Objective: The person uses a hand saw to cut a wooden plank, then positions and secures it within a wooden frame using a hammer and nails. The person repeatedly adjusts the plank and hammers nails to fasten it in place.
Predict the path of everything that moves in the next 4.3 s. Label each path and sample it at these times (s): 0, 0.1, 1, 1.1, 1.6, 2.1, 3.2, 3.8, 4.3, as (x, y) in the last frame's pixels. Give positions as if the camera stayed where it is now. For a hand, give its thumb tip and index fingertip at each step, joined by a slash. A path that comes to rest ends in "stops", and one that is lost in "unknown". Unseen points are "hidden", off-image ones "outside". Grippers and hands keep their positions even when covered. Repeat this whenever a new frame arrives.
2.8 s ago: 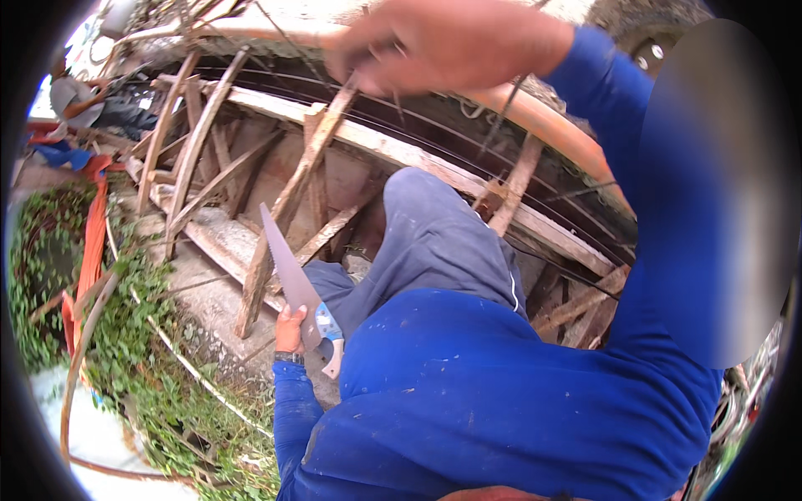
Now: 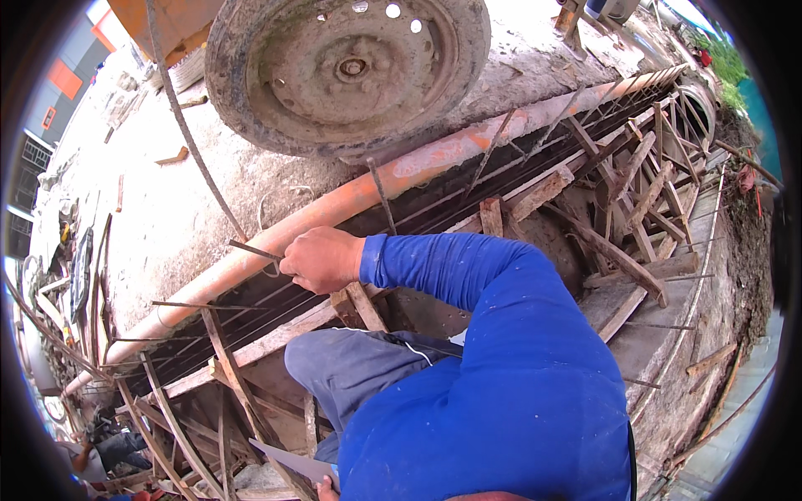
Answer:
right hand: (301, 281)/(301, 274) (302, 284)/(302, 277) (351, 271)/(346, 265) (355, 267)/(352, 259) (374, 274)/(375, 267) (331, 245)/(335, 239) (384, 265)/(391, 265) (363, 275)/(371, 271) (369, 272)/(380, 270)

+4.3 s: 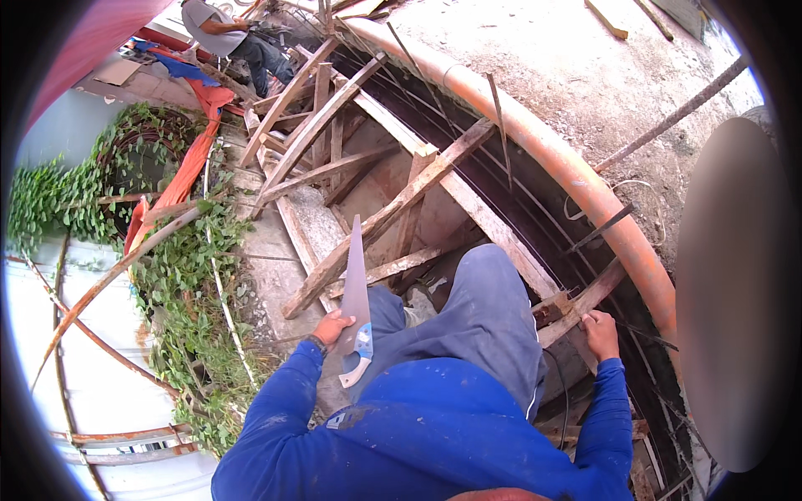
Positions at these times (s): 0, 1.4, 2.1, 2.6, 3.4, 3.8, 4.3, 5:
hand saw with blue and white handle: (356, 298) (347, 296) (346, 298) (348, 300) (357, 299) (363, 302) (376, 295) (368, 299)
left hand: (352, 319)/(356, 314) (341, 318)/(347, 312) (341, 317)/(345, 310) (344, 318)/(350, 312) (353, 317)/(358, 310) (365, 314)/(368, 309) (374, 310)/(376, 305) (367, 315)/(372, 311)
right hand: (586, 317)/(588, 326) (576, 318)/(574, 325) (576, 320)/(574, 327) (578, 323)/(578, 323) (582, 318)/(582, 324) (589, 314)/(590, 318) (595, 310)/(604, 310) (470, 317)/(474, 314)

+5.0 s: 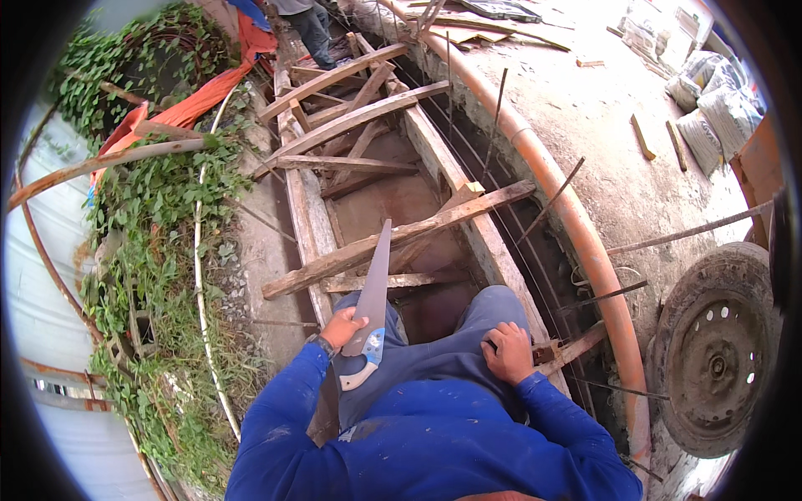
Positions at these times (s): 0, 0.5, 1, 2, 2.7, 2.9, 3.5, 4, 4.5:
hand saw with blue and white handle: (371, 304) (369, 300) (362, 246) (641, 115) (649, 212) (651, 208) (642, 203) (635, 198) (636, 191)
left hand: (367, 320)/(371, 317) (360, 323)/(365, 322) (350, 265)/(356, 264) (370, 230)/(373, 229) (349, 298)/(338, 298) (332, 279)/(320, 281) (320, 244)/(315, 260) (385, 159)/(374, 174) (440, 126)/(419, 132)
right hand: (486, 345)/(490, 343) (488, 341)/(491, 341) (453, 312)/(457, 312) (638, 159)/(634, 161) (652, 226)/(651, 231) (656, 221)/(656, 226) (656, 224)/(659, 217) (652, 226)/(654, 219) (650, 218)/(655, 218)

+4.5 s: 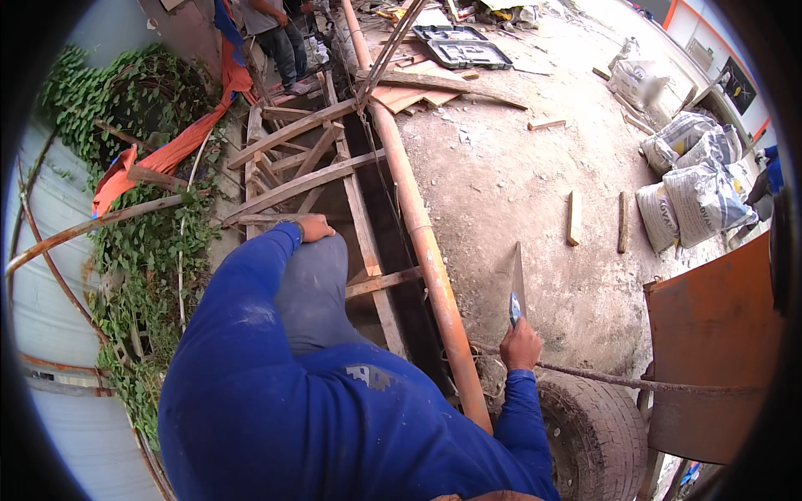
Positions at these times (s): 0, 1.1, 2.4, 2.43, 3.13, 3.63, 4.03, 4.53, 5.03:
hand saw with blue and white handle: (518, 291) (512, 208) stops
long rough dark wooden plank: (445, 84) (445, 84) (445, 84) (445, 84) (445, 84) (441, 88) (459, 98) (468, 92) (472, 92)
left hand: (331, 235)/(321, 232) (317, 230)/(319, 233) (367, 118)/(373, 117) (373, 116)/(379, 115) (454, 95)/(457, 100) (443, 97)/(444, 83) (475, 108)/(475, 95) (485, 116)/(489, 108) (398, 124)/(400, 130)
right hand: (509, 326)/(517, 325) (490, 228)/(500, 219) (476, 168)/(489, 165) stops

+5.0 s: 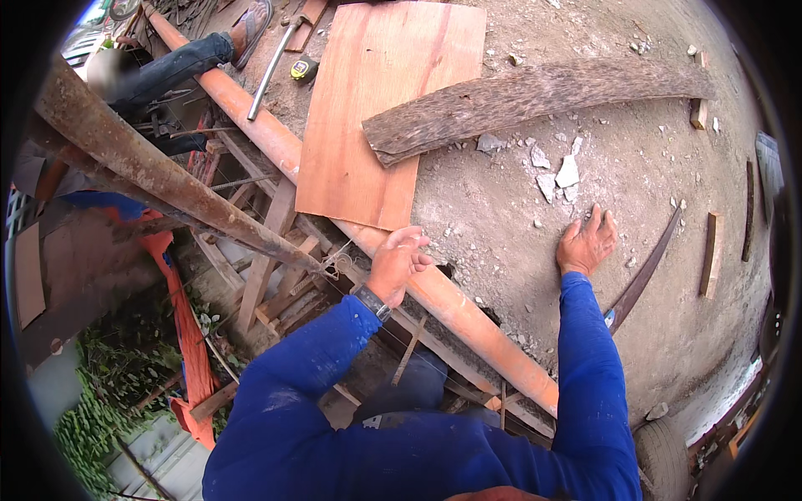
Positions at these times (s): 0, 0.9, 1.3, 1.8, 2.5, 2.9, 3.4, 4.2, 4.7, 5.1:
claw hammer with steel handle: (273, 65) (273, 65) (273, 65) (273, 65) (273, 65) (273, 65) (273, 65) (268, 69) (261, 71) (186, 191)
small pale concrete chip: (490, 144) (490, 144) (526, 178) (529, 184) stops
left hand: (414, 237)/(421, 231) (460, 253)/(462, 233) (504, 207)/(505, 177) (510, 181)/(520, 172) (515, 201)/(515, 197) (494, 237)/(502, 233) (427, 337)/(439, 336) (266, 114)/(271, 115) (264, 89)/(271, 89) (191, 226)/(198, 226)
right hand: (578, 223)/(597, 207) (575, 225)/(596, 208) (575, 225)/(596, 208) (578, 226)/(599, 209) (581, 226)/(602, 209) (578, 225)/(600, 208) (584, 224)/(603, 206) (588, 223)/(607, 206) (591, 219)/(609, 204) (631, 210)/(639, 194)

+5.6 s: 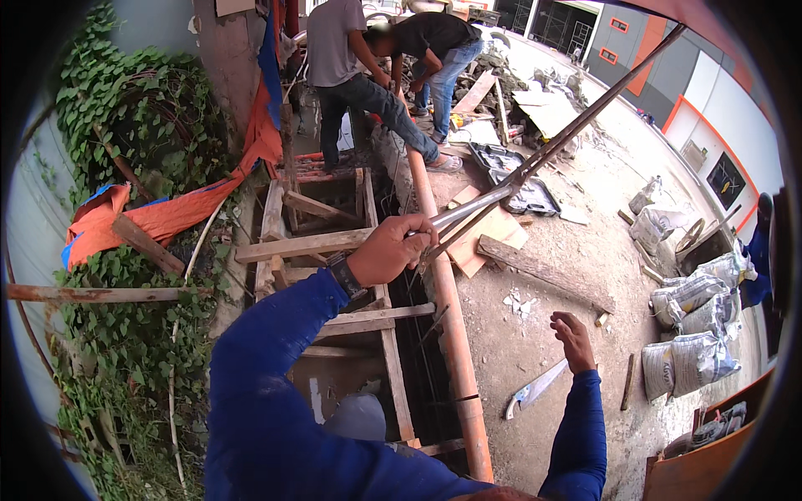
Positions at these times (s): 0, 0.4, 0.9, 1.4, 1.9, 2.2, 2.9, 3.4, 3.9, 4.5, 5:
claw hammer with steel handle: (474, 207) (594, 391) (601, 477) (596, 489) (540, 479) (501, 470) (502, 455) (509, 419) (516, 388) (516, 373) (515, 377)
bent metal nail: hidden hidden hidden hidden hidden (445, 431) (480, 374) (508, 350) (511, 350) stops
left hand: (433, 237)/(431, 246) (534, 434)/(530, 436) (487, 489)/(491, 492) (447, 453)/(458, 450) (439, 443)/(441, 439) (438, 427)/(439, 425) (475, 372)/(476, 371) (503, 349)/(503, 346) (505, 347)/(505, 345) (506, 354)/(505, 352) (506, 354)/(506, 353)
right hand: (558, 321)/(553, 316) (627, 404)/(605, 375) (613, 484)/(622, 470) (594, 488)/(601, 479) (528, 478)/(532, 473) (486, 486)/(493, 482) (496, 453)/(494, 451) (485, 434)/(490, 432) (499, 404)/(503, 403) (505, 391)/(510, 389) (504, 395)/(509, 393)

